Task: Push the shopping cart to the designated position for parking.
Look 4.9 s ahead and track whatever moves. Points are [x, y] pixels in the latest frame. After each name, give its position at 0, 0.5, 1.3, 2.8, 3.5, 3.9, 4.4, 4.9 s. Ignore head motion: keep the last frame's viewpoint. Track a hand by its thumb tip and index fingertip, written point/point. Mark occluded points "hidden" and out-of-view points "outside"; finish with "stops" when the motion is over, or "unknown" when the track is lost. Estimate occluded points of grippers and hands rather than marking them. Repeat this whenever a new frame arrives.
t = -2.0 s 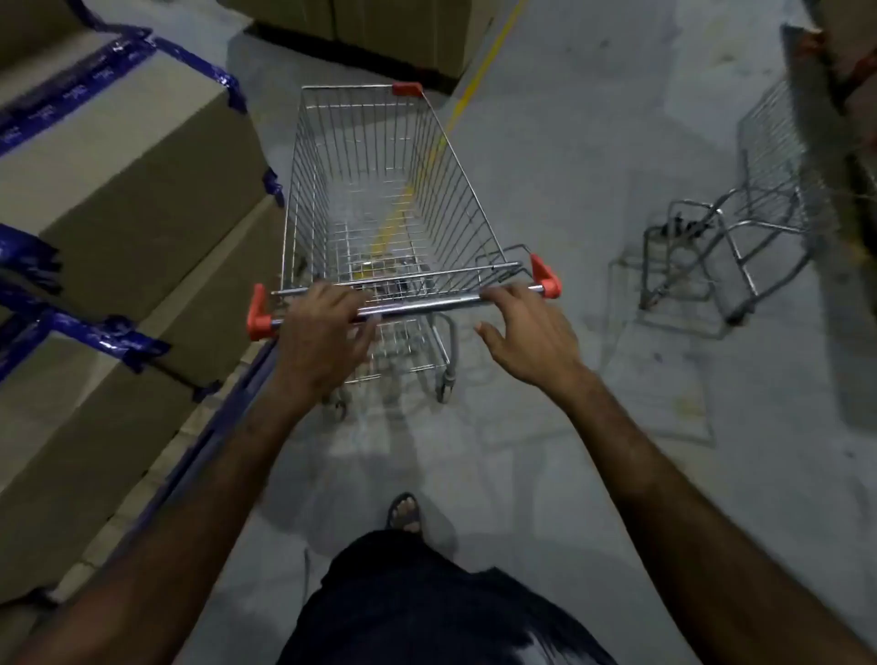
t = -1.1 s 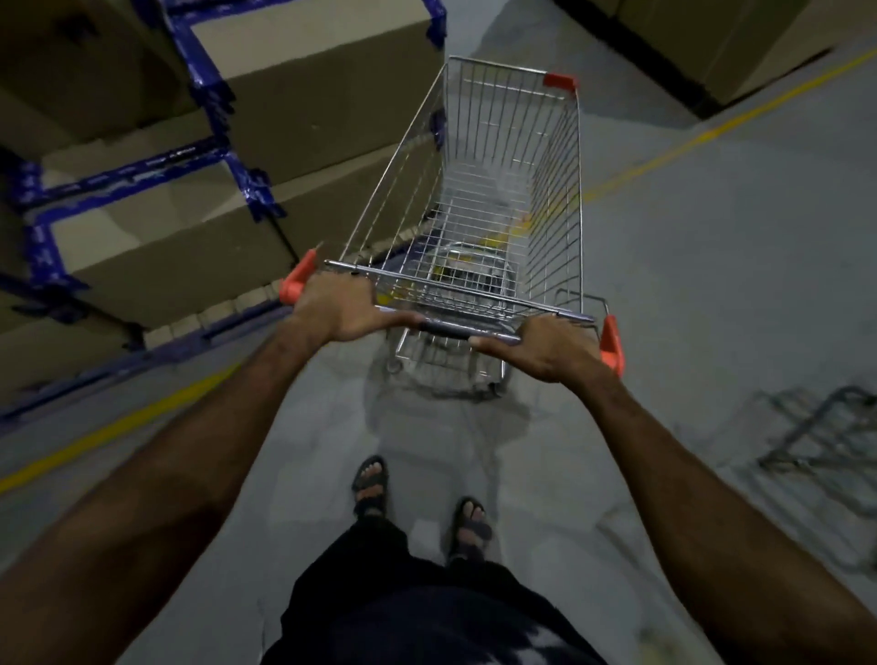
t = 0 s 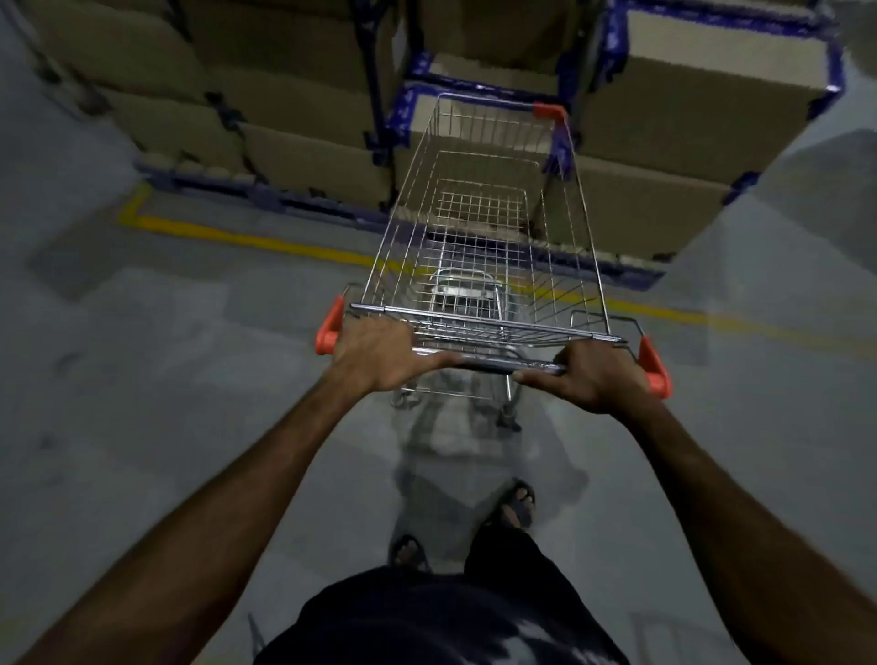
wire shopping cart with one red front corner: [482, 247] [263, 194] [40, 118] outside outside outside outside outside
left hand: [462, 355]/[392, 370] [290, 295]/[240, 340] [105, 195]/[75, 248] outside outside outside outside outside
right hand: [516, 373]/[576, 387] [343, 282]/[403, 278] [144, 166]/[203, 166] outside outside outside outside outside

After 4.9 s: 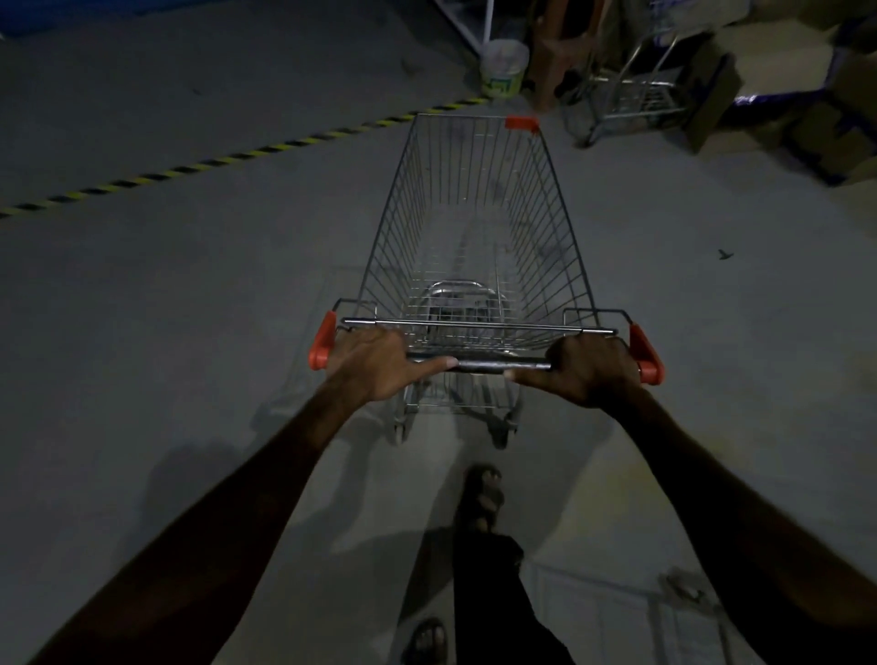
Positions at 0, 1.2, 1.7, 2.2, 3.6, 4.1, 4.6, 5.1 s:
wire shopping cart with one red front corner: [473, 254] [461, 69] [450, 28] outside outside outside outside outside
left hand: [456, 363]/[403, 359] [462, 14]/[426, 43] outside outside outside outside outside outside
right hand: [510, 373]/[571, 381] [491, 16]/[524, 29] outside outside outside outside outside outside

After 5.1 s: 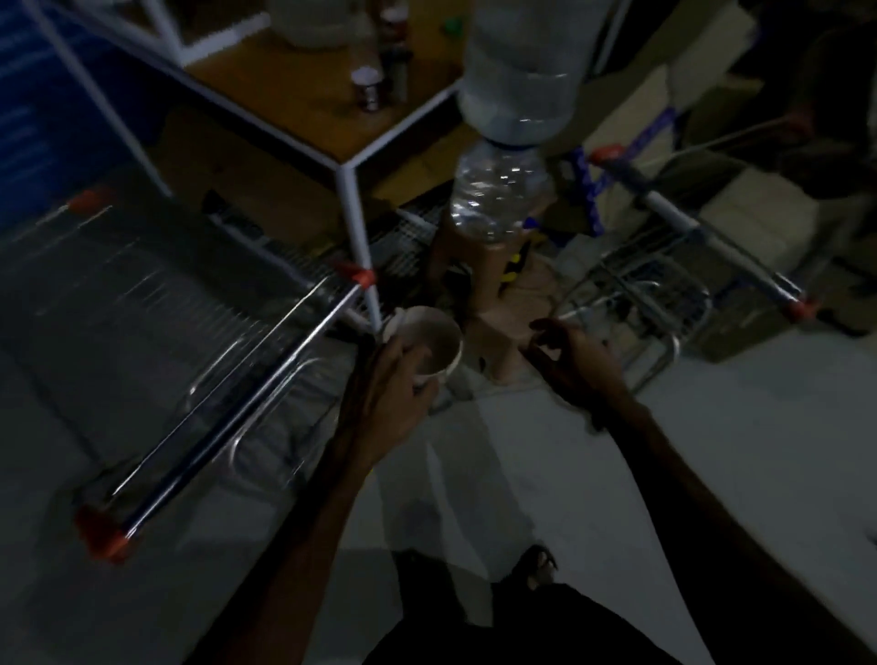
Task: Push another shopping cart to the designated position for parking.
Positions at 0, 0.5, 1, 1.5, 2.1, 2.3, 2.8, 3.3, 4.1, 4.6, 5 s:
wire shopping cart with white-labeled handle: [692, 240] [692, 240] [692, 240] [692, 240] [718, 227] [718, 230] [736, 280] [850, 421] outside outside outside
left hand: [435, 378]/[426, 363] [709, 427]/[692, 405] [713, 368]/[689, 363] [658, 266]/[645, 265] [669, 208]/[625, 204] [664, 216]/[619, 204] [679, 296]/[636, 267] [736, 388]/[705, 344] outside outside outside
right hand: [518, 344]/[529, 324] [831, 443]/[830, 438] [801, 382]/[802, 374] [724, 272]/[735, 272] [713, 222]/[721, 282] [710, 235]/[728, 290] [741, 321]/[768, 377] [795, 437]/[797, 515] outside outside outside

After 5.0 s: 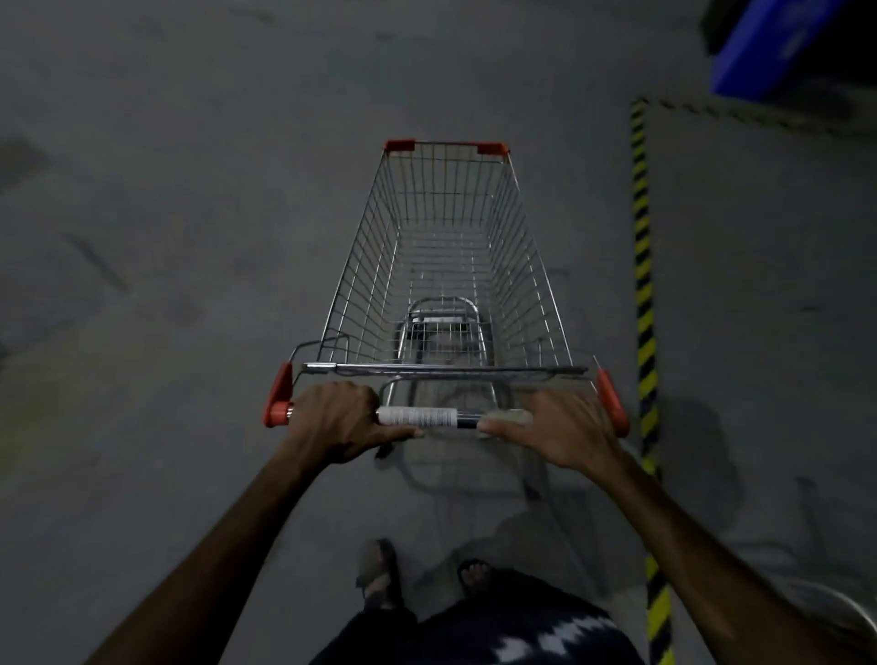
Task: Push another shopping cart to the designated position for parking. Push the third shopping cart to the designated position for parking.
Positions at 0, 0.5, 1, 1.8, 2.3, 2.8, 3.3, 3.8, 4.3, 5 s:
wire shopping cart with white-labeled handle: [443, 281] [559, 288] [692, 314] [874, 299] outside outside outside outside hidden hidden
left hand: [421, 436]/[360, 421] [458, 389]/[413, 348] [576, 346]/[544, 302] [802, 258]/[756, 245] outside outside outside [872, 366]/outside [675, 405]/[680, 451] [411, 480]/[394, 529]
right hand: [480, 425]/[535, 433] [513, 413]/[567, 461] [629, 375]/[661, 419] [866, 282]/[860, 314] outside outside outside [845, 394]/[830, 432] [577, 389]/[539, 408] [336, 413]/[292, 424]

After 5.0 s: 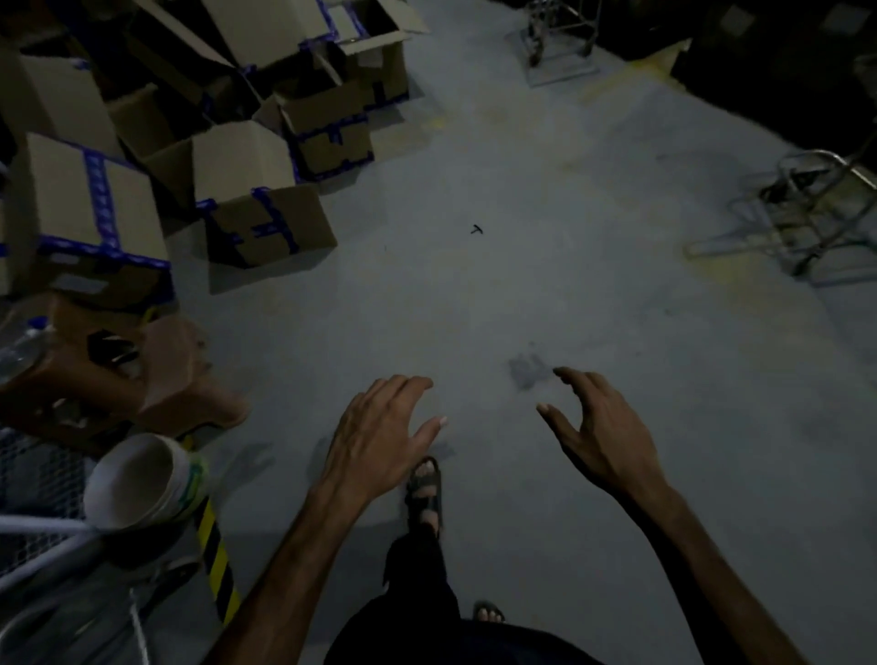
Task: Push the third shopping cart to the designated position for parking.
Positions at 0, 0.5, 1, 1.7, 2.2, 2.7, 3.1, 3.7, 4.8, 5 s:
wire shopping cart with dark blue handle: [562, 21] [562, 21] [562, 21] [562, 21] [562, 21] [562, 21] [562, 21] [562, 21] outside outside
left hand: [441, 414]/[426, 386] [458, 230]/[450, 224] [528, 140]/[519, 137] [578, 16]/[561, 15] outside outside outside outside outside outside
right hand: [540, 403]/[557, 370] [545, 244]/[565, 225] [601, 164]/[618, 155] [635, 24]/[647, 19] outside outside outside outside outside outside

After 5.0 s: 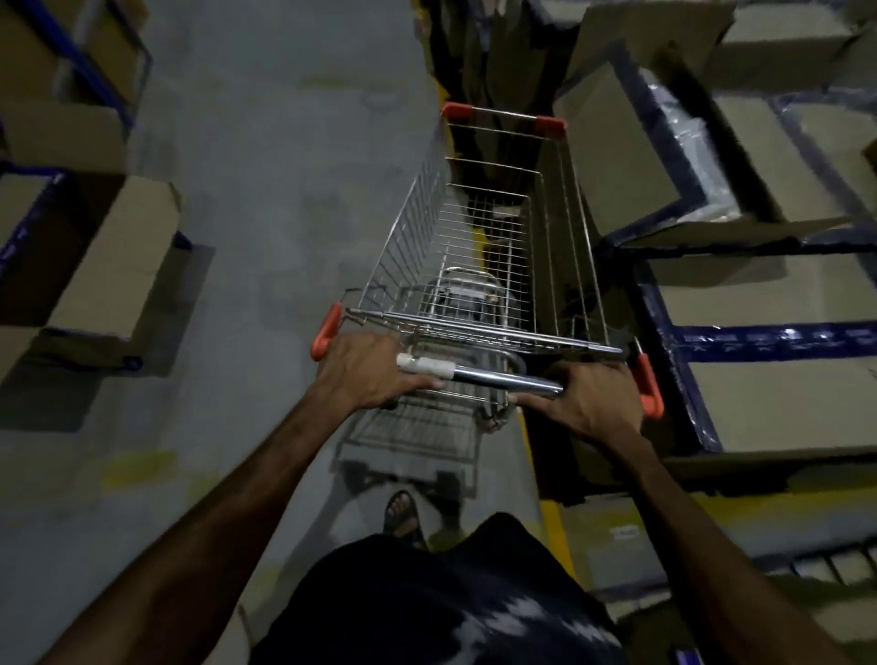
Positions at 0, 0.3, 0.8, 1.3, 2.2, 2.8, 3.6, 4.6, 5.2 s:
wire shopping cart with dark blue handle: [482, 247] [481, 257] [354, 356] outside hidden hidden hidden hidden hidden
left hand: [441, 380]/[385, 373] [452, 400]/[387, 406] [441, 514]/[377, 567] outside outside unknown
right hand: [508, 396]/[558, 401] [520, 399]/[577, 394] [496, 455]/[528, 404] outside/[347, 580] outside unknown

